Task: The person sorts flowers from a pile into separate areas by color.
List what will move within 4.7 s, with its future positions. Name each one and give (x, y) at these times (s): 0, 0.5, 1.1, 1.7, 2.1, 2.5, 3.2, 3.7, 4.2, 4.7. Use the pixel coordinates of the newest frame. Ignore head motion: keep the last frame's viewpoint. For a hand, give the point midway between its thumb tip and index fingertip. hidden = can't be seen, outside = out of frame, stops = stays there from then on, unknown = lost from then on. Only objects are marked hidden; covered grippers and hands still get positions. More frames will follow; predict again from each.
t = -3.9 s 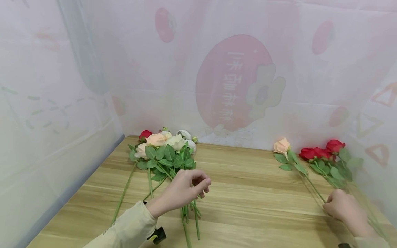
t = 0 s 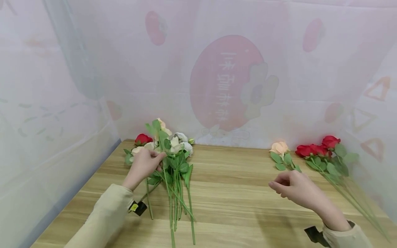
peach rose: (163, 147) (167, 140) (184, 143) (194, 147) (197, 148) (200, 147) (237, 140) (273, 139) (293, 147) (295, 162)
left hand: (159, 159) (167, 151) (185, 160) (199, 175) (202, 179) (204, 181) (185, 175) (170, 181) (167, 184) (166, 185)
right hand: (264, 187) (254, 189) (238, 199) (203, 201) (201, 206) (202, 209) (238, 192) (271, 185) (296, 190) (309, 195)

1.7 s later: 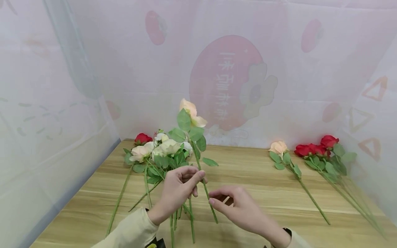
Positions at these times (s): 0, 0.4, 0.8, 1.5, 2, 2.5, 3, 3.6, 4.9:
peach rose: (195, 146) (198, 147) (201, 146) (237, 139) (272, 138) (292, 146) (294, 161) stops
left hand: (199, 174) (202, 178) (204, 180) (185, 174) (170, 180) (166, 183) (166, 184) (165, 181) (168, 176)
right hand: (203, 199) (201, 205) (202, 207) (237, 191) (270, 184) (295, 189) (308, 194) (299, 193) (266, 193)

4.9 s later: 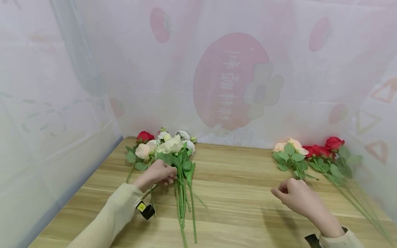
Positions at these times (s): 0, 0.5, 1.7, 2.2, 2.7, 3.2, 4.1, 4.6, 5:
pale peach rose: (152, 161) (154, 160) (210, 161) (208, 161) (207, 162) (243, 153) (305, 157) (301, 167) (300, 168)
left hand: (170, 176) (167, 179) (211, 191) (210, 189) (211, 190) (207, 189) (206, 192) (205, 194) (205, 196)
right hand: (269, 195) (268, 195) (215, 207) (210, 210) (214, 208) (242, 186) (308, 184) (310, 188) (303, 189)

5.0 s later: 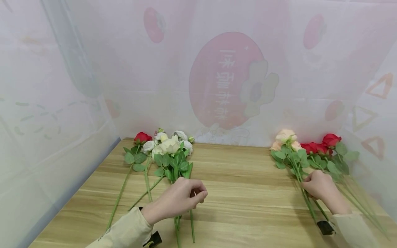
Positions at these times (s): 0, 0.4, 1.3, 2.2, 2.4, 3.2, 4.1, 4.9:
pale peach rose: (297, 166) (294, 167) (283, 172) (279, 169) stops
small cream rose: (163, 161) (163, 161) (163, 161) (163, 161) (163, 161) (163, 161) (152, 141) (208, 167)
left hand: (202, 196) (202, 200) (200, 204) (166, 183) (166, 185) (163, 184) (150, 151) (205, 182)
right hand: (300, 187) (298, 189) (293, 192) (283, 180) (273, 180) (261, 182) (257, 182) (218, 199)

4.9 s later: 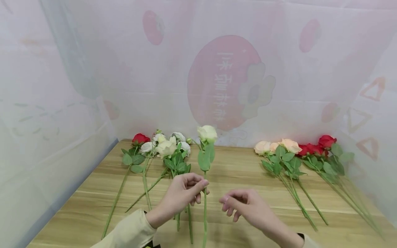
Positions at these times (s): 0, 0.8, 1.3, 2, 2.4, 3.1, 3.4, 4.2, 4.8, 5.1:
small cream rose: (206, 167) (208, 165) (237, 156) (250, 168) stops
large cream rose: (173, 165) (173, 165) (173, 165) (173, 165) (173, 165) (173, 165) (173, 165) (171, 153) (195, 163) (198, 164)
left hand: (202, 182) (206, 185) (203, 185) (203, 196) (196, 196) (170, 184) (168, 184) (178, 165) (198, 181) (201, 184)
right hand: (216, 199) (206, 209) (234, 184) (257, 187) (262, 189) (255, 190) (254, 189) (243, 185) (209, 198) (206, 206)

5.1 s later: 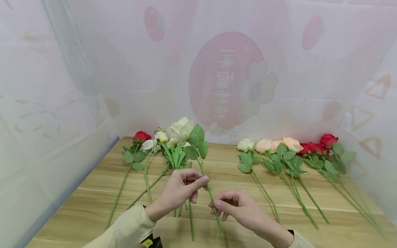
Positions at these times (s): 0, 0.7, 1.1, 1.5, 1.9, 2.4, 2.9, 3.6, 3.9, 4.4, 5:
large cream rose: (200, 162) (202, 164) (222, 152) (259, 160) (255, 168) (252, 168) stops
white tulip: hidden (176, 163) (176, 163) (176, 163) (176, 163) (176, 163) (176, 163) (176, 163) (174, 164) (170, 145) (204, 157)
left hand: (202, 182) (205, 183) (205, 181) (205, 183) (205, 188) (200, 195) (164, 173) (169, 183) (166, 182) (171, 166) (204, 182)
right hand: (207, 204) (209, 210) (227, 188) (255, 177) (256, 186) (257, 190) (252, 183) (246, 186) (245, 187) (235, 185) (210, 199)

